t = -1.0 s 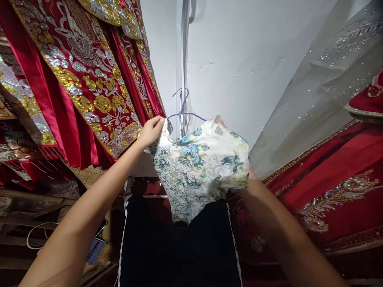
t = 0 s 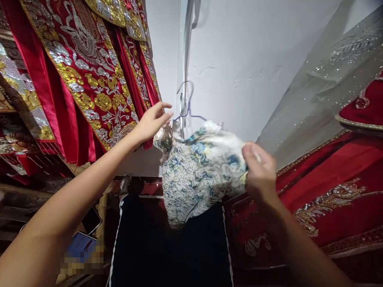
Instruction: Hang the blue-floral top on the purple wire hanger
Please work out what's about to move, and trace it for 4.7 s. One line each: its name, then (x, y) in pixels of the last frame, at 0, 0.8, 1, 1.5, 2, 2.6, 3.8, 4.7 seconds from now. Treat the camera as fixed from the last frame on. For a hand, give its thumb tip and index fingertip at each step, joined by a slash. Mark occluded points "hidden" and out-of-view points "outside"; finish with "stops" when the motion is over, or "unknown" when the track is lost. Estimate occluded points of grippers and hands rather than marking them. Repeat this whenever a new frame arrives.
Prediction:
blue-floral top: (197, 169) (142, 193) (164, 164) (185, 174) (178, 167) (174, 164) (173, 162) (180, 159)
purple wire hanger: (189, 120) (159, 140) (173, 116) (186, 127) (178, 111) (180, 126) (177, 123) (177, 123)
left hand: (173, 114)/(174, 113) (154, 112)/(157, 125) (128, 107)/(145, 121) unknown
right hand: (241, 146)/(234, 151) (182, 152)/(179, 129) (192, 129)/(194, 110) (209, 142)/(211, 122) (200, 126)/(199, 106) (203, 150)/(204, 131) (184, 186)/(185, 198) (180, 181)/(178, 191)

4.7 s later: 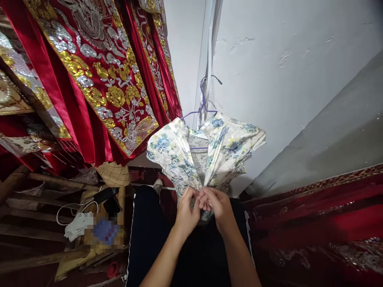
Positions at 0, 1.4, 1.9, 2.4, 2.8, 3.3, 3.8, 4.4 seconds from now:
blue-floral top: (200, 159) (188, 155) (200, 170) (207, 191) (206, 196) (191, 174) (195, 174) (190, 174)
left hand: (197, 199)/(199, 202) (141, 127)/(144, 126) (163, 171)/(164, 170) (208, 183)/(213, 172) (193, 194)/(180, 197) (161, 160)/(158, 163) (162, 154)/(157, 162) (161, 130)/(162, 128)
right hand: (202, 186)/(198, 197) (198, 162)/(195, 169) (199, 181)/(197, 195) unknown

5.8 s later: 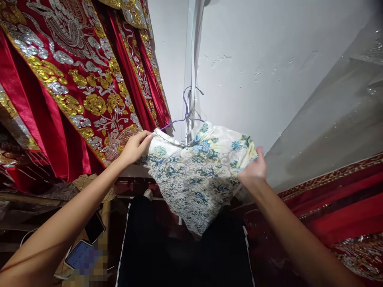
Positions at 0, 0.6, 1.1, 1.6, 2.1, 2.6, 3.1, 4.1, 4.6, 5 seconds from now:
blue-floral top: (196, 171) (180, 200) (142, 210) (180, 169) (181, 174) (185, 174) (184, 175) (192, 170) (198, 164) (185, 163)
purple wire hanger: (187, 124) (149, 145) (179, 148) (193, 119) (198, 123) stops
left hand: (153, 136)/(155, 139) (161, 133)/(163, 142) unknown
right hand: (257, 144)/(228, 145) (208, 177)/(196, 174) (197, 166)/(208, 139) (215, 152)/(224, 120) (195, 198)/(194, 196) (198, 194)/(197, 196) (208, 199)/(206, 200) (207, 139)/(205, 142) (205, 147)/(203, 147) (193, 174)/(191, 177)

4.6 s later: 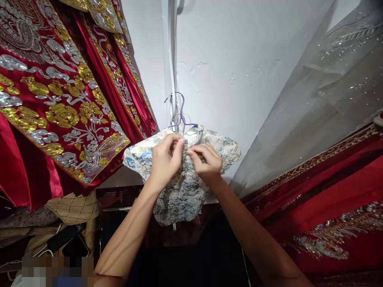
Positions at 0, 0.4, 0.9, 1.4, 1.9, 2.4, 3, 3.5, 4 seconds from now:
blue-floral top: (183, 171) (171, 171) (197, 172) (185, 213) (186, 211) (171, 192) (173, 189) (192, 187) (182, 183)
purple wire hanger: (183, 125) (183, 125) (183, 125) (183, 125) (183, 125) (183, 125) (184, 136) (176, 128) (176, 130)
left hand: (185, 141)/(186, 143) (110, 149)/(114, 152) (154, 185)/(157, 186) (170, 192)/(173, 192) (179, 213)/(178, 206) (138, 178)/(132, 181) (146, 144)/(155, 133) (142, 136)/(142, 136) (135, 143)/(137, 144)
right hand: (189, 153)/(187, 153) (179, 182)/(178, 185) (207, 199)/(205, 199) (196, 201)/(186, 204) (196, 168)/(198, 165) (202, 157)/(195, 156) (212, 171)/(204, 152) (230, 147)/(219, 154) (236, 150)/(221, 151)

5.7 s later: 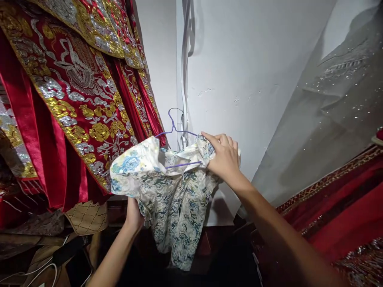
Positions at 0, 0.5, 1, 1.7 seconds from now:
blue-floral top: (175, 187) (168, 184) (172, 186) (190, 185)
purple wire hanger: (177, 140) (183, 143) (182, 131) (182, 131)
right hand: (203, 152)/(202, 133) (206, 164)/(210, 145) (188, 207)/(187, 205) (192, 218)/(193, 226)

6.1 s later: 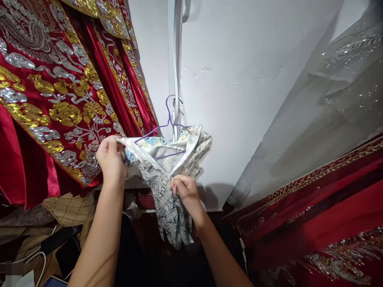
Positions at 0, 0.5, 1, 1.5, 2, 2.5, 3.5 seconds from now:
blue-floral top: (169, 171) (194, 172) (186, 216) (173, 233) (161, 199) (167, 190) (181, 184)
purple wire hanger: (169, 134) (169, 134) (169, 134) (169, 134) (169, 134) (169, 134) (179, 133)
left hand: (116, 139)/(120, 140) (144, 181)/(146, 181) (175, 203)/(180, 207) (167, 199)/(171, 210) (137, 183)/(131, 184) (137, 168)/(133, 171) (149, 143)/(155, 139)
right hand: (174, 181)/(171, 189) (187, 204)/(182, 214) (196, 199)/(187, 207) (176, 210)/(177, 207) (186, 160)/(181, 153) (196, 165)/(186, 159) (215, 158)/(228, 133)

